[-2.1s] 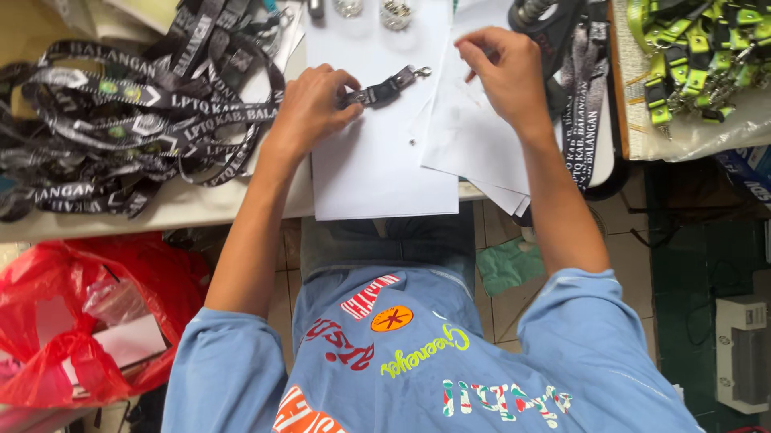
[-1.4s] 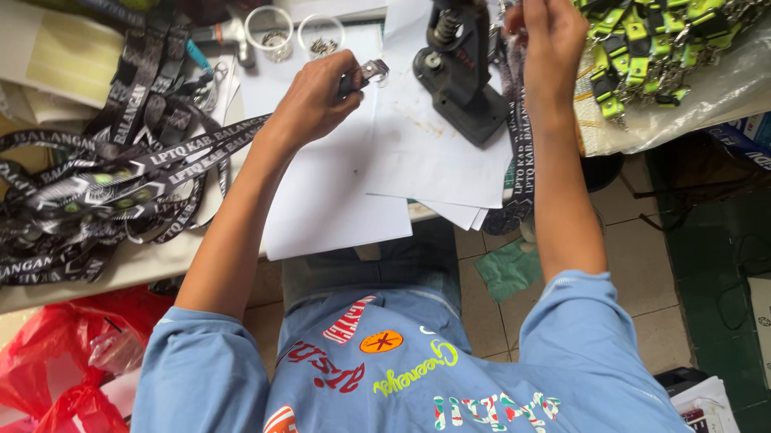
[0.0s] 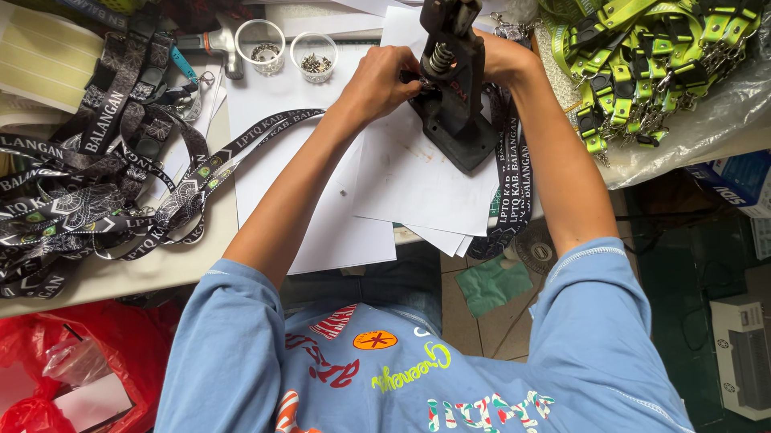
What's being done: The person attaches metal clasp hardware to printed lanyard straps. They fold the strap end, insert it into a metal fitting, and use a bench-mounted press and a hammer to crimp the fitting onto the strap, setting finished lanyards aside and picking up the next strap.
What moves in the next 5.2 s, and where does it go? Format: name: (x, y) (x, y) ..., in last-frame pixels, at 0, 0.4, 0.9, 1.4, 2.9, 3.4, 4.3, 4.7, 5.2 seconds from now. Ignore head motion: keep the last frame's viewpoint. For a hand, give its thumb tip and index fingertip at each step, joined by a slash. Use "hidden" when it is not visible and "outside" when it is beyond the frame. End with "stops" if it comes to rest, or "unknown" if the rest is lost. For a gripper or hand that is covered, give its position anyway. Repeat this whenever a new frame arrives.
black printed lanyard with buckle and clasp: (259, 135) (270, 139) (276, 141) (278, 144) (269, 144) (285, 136) (291, 133) stops
left hand: (417, 83)/(415, 70) (422, 92)/(424, 77) (422, 94)/(422, 79) (425, 96)/(421, 83) (384, 32)/(382, 28) (378, 79)/(384, 51) (411, 52)/(409, 43) (421, 56)/(420, 53) (430, 72)/(431, 64)

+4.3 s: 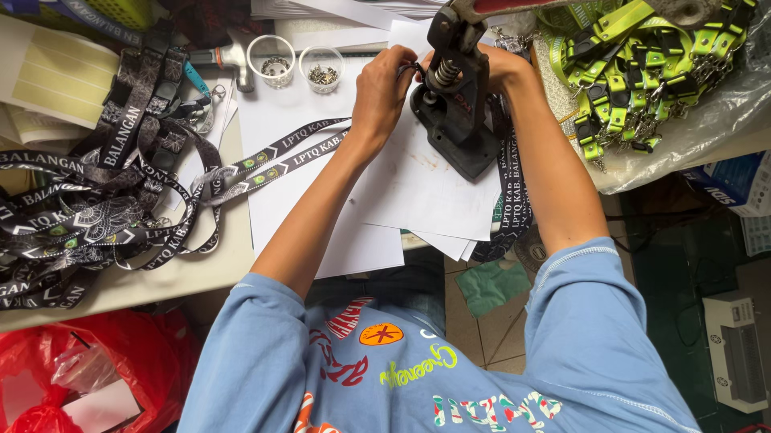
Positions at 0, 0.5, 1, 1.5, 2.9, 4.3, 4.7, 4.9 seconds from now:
left hand: (412, 68)/(410, 60) (421, 71)/(420, 67) (430, 85)/(430, 77) (425, 91)/(425, 83) (429, 105)/(428, 95) (441, 67)/(445, 41) (420, 87)/(423, 66) (407, 54)/(407, 36)
right hand: (437, 72)/(427, 72) (439, 67)/(439, 68) (446, 86)/(446, 82) (445, 86)/(442, 82) (569, 84)/(575, 72) (564, 81)/(592, 71) (656, 110)/(646, 86) (573, 201)/(554, 180)

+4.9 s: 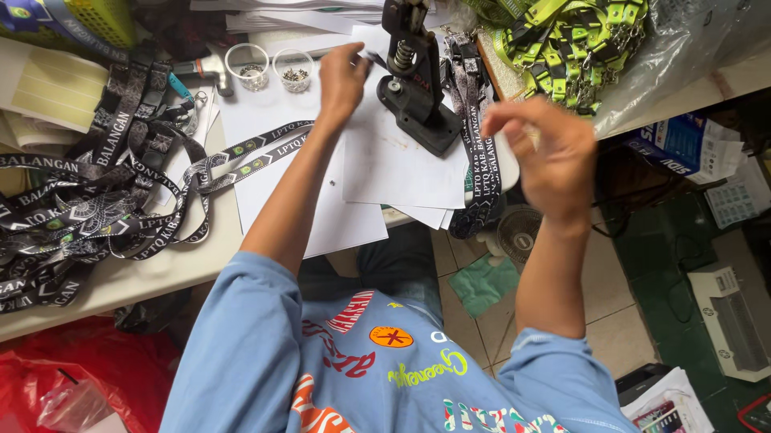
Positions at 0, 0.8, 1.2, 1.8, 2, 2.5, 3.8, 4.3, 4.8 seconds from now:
black printed lanyard with buckle and clasp: (277, 144) (319, 178) (328, 185) (501, 177) (477, 157) (436, 153) stops
left hand: (368, 58)/(366, 43) (325, 128)/(332, 109) (349, 157)/(356, 138) (458, 285)/(461, 293) (474, 268)/(459, 241) (356, 271)/(365, 254) (231, 188)/(194, 159) (166, 204)/(117, 158) (63, 255)/(50, 223)
right hand: (517, 134)/(501, 124) (385, 145)/(375, 120) (416, 140)/(403, 123) (556, 30)/(555, 39) (472, 38)/(477, 33) (517, 70)/(503, 68) unknown

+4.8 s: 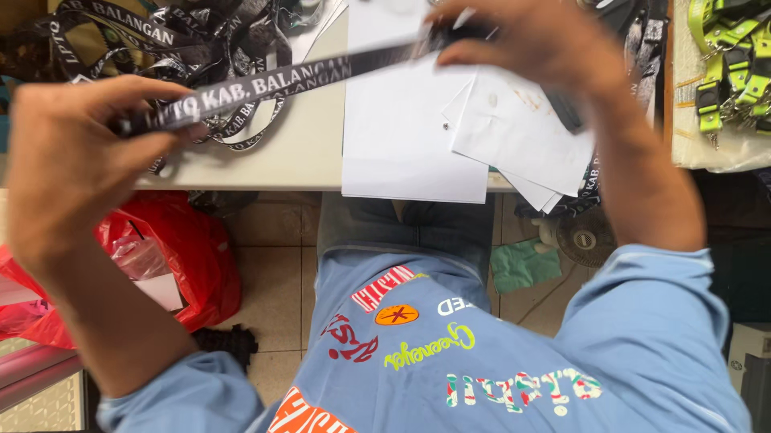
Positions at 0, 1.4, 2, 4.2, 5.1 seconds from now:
black printed lanyard with buckle and clasp: (283, 82) (291, 105) (295, 104) (308, 118) (299, 121)
left hand: (188, 122)/(184, 84) (431, 106)/(430, 93) (440, 107)/(436, 92) (433, 122)/(432, 108) (420, 122)/(417, 111)
right hand: (425, 81)/(421, 39) (453, 114)/(449, 105) (446, 106)/(447, 89) unknown

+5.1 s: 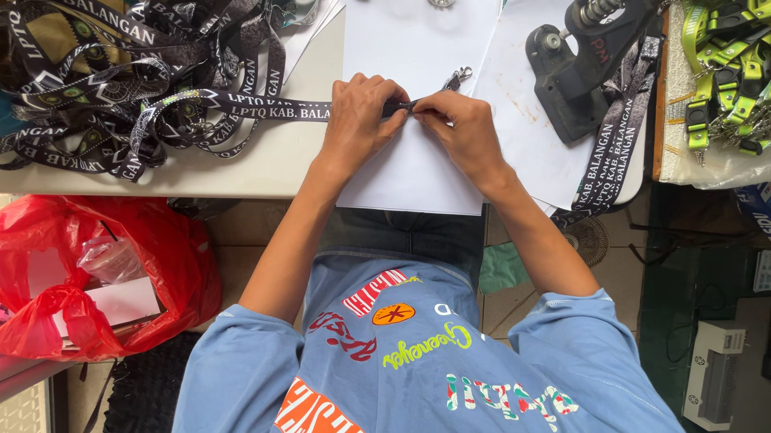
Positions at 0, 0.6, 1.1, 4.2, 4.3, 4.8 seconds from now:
left hand: (405, 114)/(402, 102) (404, 112)/(399, 104) (408, 110)/(403, 105) (378, 122)/(375, 107) (406, 130)/(403, 109) (413, 137)/(415, 114)
right hand: (418, 116)/(418, 106) (413, 113)/(413, 99) (414, 112)/(422, 100) outside/(480, 4) (502, 28)/(492, 54) (469, 106)/(477, 108)

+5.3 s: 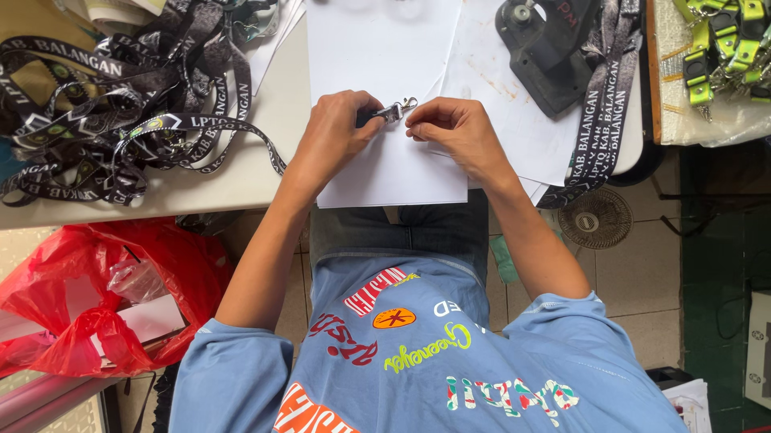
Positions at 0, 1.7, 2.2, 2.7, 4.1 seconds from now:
black printed lanyard with buckle and clasp: (255, 132) (249, 135) (218, 136) (226, 140) (233, 139)
left hand: (380, 123)/(377, 110) (398, 105)/(397, 91) (322, 117)/(316, 98) (331, 134)/(320, 115) (346, 114)/(340, 105)

